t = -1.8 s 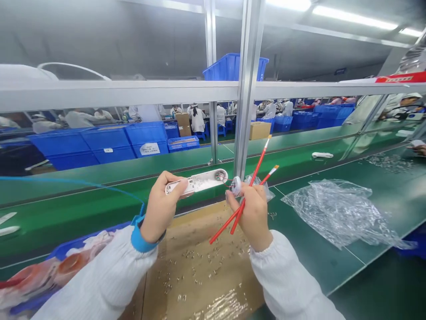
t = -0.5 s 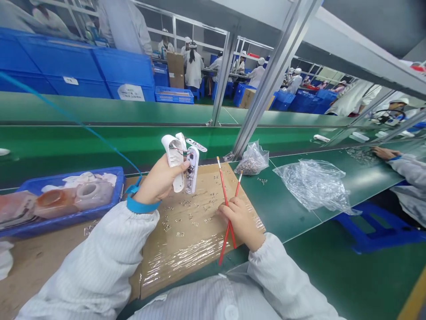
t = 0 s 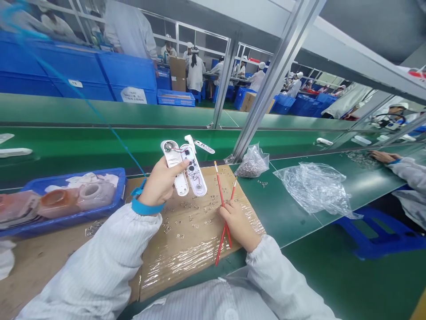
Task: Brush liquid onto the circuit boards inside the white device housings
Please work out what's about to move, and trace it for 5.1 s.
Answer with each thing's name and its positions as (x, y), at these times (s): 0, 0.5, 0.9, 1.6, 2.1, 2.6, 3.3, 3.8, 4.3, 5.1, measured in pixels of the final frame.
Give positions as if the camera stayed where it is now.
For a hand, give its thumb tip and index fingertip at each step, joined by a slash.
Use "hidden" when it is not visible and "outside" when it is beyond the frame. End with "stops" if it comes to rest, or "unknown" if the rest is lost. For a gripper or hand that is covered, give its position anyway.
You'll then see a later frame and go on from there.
pair of red paintbrushes: (226, 222) (252, 197) (242, 186) (232, 182) (231, 192) (332, 208) (335, 193) (322, 198) (255, 204) (294, 169)
left hand: (192, 159)/(186, 153) (193, 155)/(186, 150) (196, 147)/(181, 142) (201, 156)/(185, 153) (192, 146)/(184, 138) (206, 177)/(195, 171) (202, 179)/(191, 171) (195, 173)/(186, 167) (199, 173)/(191, 169) (201, 150)/(199, 148)
right hand: (222, 209)/(219, 214) (244, 188)/(238, 189) (231, 174)/(229, 179) (222, 171)/(221, 177) (222, 183)/(219, 172) (342, 207)/(308, 201) (369, 209)/(307, 177) (330, 216)/(302, 200) (247, 198)/(231, 202) (290, 165)/(278, 159)

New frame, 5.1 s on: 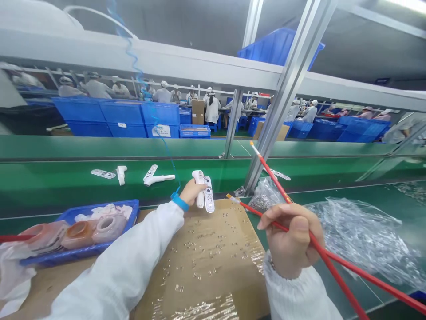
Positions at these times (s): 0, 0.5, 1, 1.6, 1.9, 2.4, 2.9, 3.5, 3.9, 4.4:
pair of red paintbrushes: (300, 222) (297, 212) (297, 220) (242, 230) (237, 226) (233, 224) (229, 209) (220, 209) (258, 226) (296, 256)
white device housing with circuit board: (204, 191) (216, 181) stops
white device housing with circuit board: (156, 177) (161, 174) (165, 171) (167, 185) (164, 186) (168, 190) (173, 189) (172, 191) (170, 191) (184, 206)
right hand: (296, 217)/(280, 209) (298, 209)/(269, 188) (277, 205)/(268, 193) (232, 220)/(227, 223) (232, 219)/(227, 219) (231, 219)/(229, 223) (215, 205)/(215, 208) (206, 202)/(205, 205) (244, 210)/(234, 197) (285, 246)/(267, 264)

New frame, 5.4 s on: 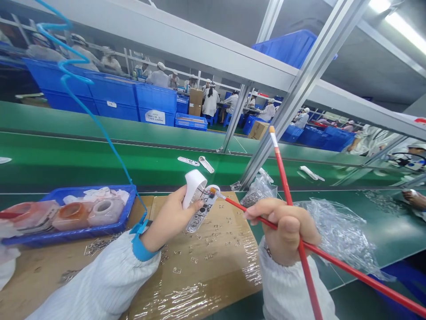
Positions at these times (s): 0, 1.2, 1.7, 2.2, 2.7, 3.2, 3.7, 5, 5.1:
pair of red paintbrushes: (296, 233) (238, 243) (297, 229) (366, 210) (364, 208) (333, 232) (239, 226) (237, 218) (242, 211)
white device housing with circuit board: (200, 199) (195, 204) (202, 186) (212, 182) stops
white device housing with circuit board: (198, 163) (198, 163) (198, 163) (198, 163) (242, 165) (251, 159) (188, 194) (164, 207) (167, 213)
left hand: (204, 198)/(201, 189) (209, 196)/(204, 189) (201, 179)/(200, 175) (210, 157)/(208, 154) (225, 160)/(222, 161) (209, 154)/(208, 149) (164, 162)/(173, 158) (183, 180)/(176, 165) (186, 179)/(181, 168)
right hand: (285, 218)/(268, 225) (223, 242)/(219, 252) (280, 217)/(270, 218) (354, 204)/(342, 200) (352, 200)/(340, 197) (312, 208)/(302, 210) (231, 216)/(225, 216) (221, 210)/(217, 210) (223, 205)/(220, 204)

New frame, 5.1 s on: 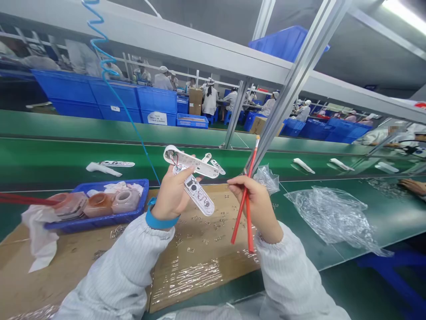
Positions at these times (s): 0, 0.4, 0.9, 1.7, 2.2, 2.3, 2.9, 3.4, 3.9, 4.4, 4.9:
pair of red paintbrushes: (246, 191) (234, 189) (236, 185) (226, 211) (235, 203) (235, 203) (282, 207) (305, 233) (357, 209) (309, 209) (291, 225)
white device housing with circuit board: (190, 175) (198, 182) (200, 184) (193, 178) (208, 183) (211, 183) (206, 181) (211, 182) (216, 185) (218, 186) (213, 187)
left hand: (195, 166)/(190, 157) (205, 170)/(198, 160) (205, 174)/(195, 161) (195, 167)/(186, 159) (199, 167)/(202, 171) (199, 166)/(208, 170) (213, 174)/(204, 171) (216, 181)/(207, 177) (219, 184)/(210, 179) (218, 186)/(212, 178) (215, 176)/(210, 172)
right hand: (229, 187)/(226, 186) (225, 181)/(221, 182) (225, 178)/(225, 181) (209, 204)/(228, 210) (223, 189)/(236, 203) (224, 188)/(236, 202) (274, 193)/(257, 189) (286, 227)/(286, 241) (388, 228)/(339, 225) (303, 200)/(284, 212) (278, 247)/(264, 233)

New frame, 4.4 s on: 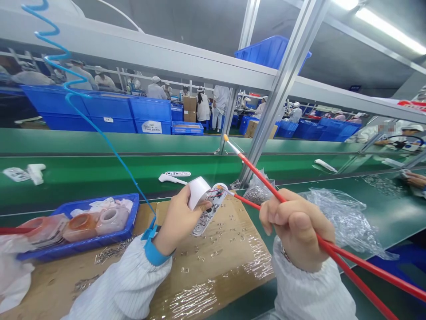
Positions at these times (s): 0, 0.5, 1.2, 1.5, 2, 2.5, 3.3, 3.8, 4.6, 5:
pair of red paintbrushes: (303, 227) (285, 246) (243, 255) (260, 242) (258, 241) (327, 209) (331, 201) (270, 201) (204, 211) (230, 191)
white device housing with circuit board: (206, 202) (201, 204) (194, 201) (193, 203) (198, 204) (187, 169) (201, 174) stops
white device housing with circuit board: (173, 177) (173, 177) (173, 177) (173, 177) (173, 177) (173, 177) (227, 158) (227, 171) hidden hidden
left hand: (210, 199)/(204, 190) (206, 188)/(202, 183) (206, 189)/(200, 182) (203, 187)/(199, 181) (207, 191)/(203, 185) (185, 162)/(179, 161) (207, 163)/(202, 154) (185, 164)/(179, 163) (150, 161)/(147, 159) (164, 168)/(150, 164)
right hand: (295, 217)/(277, 231) (271, 275)/(256, 257) (237, 273)/(230, 266) (258, 270)/(245, 259) (246, 248)/(239, 249) (318, 199)/(300, 203) (325, 188)/(295, 176) (255, 188)/(246, 190) (206, 206)/(204, 209) (212, 189)/(211, 189)

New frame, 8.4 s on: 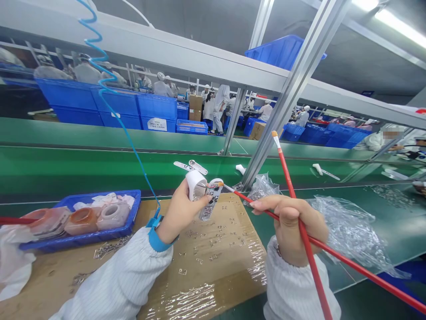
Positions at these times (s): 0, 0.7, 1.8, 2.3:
pair of red paintbrushes: (302, 229) (254, 239) (330, 218) (390, 205)
white device housing with circuit board: (204, 194) (199, 196) (200, 192) (172, 166)
left hand: (211, 194)/(204, 184) (208, 188)/(202, 178) (208, 182)/(203, 176) (198, 161)/(193, 154)
right hand: (286, 209)/(266, 210) (239, 250)/(236, 251) (327, 205)/(306, 216) (403, 202)/(374, 206)

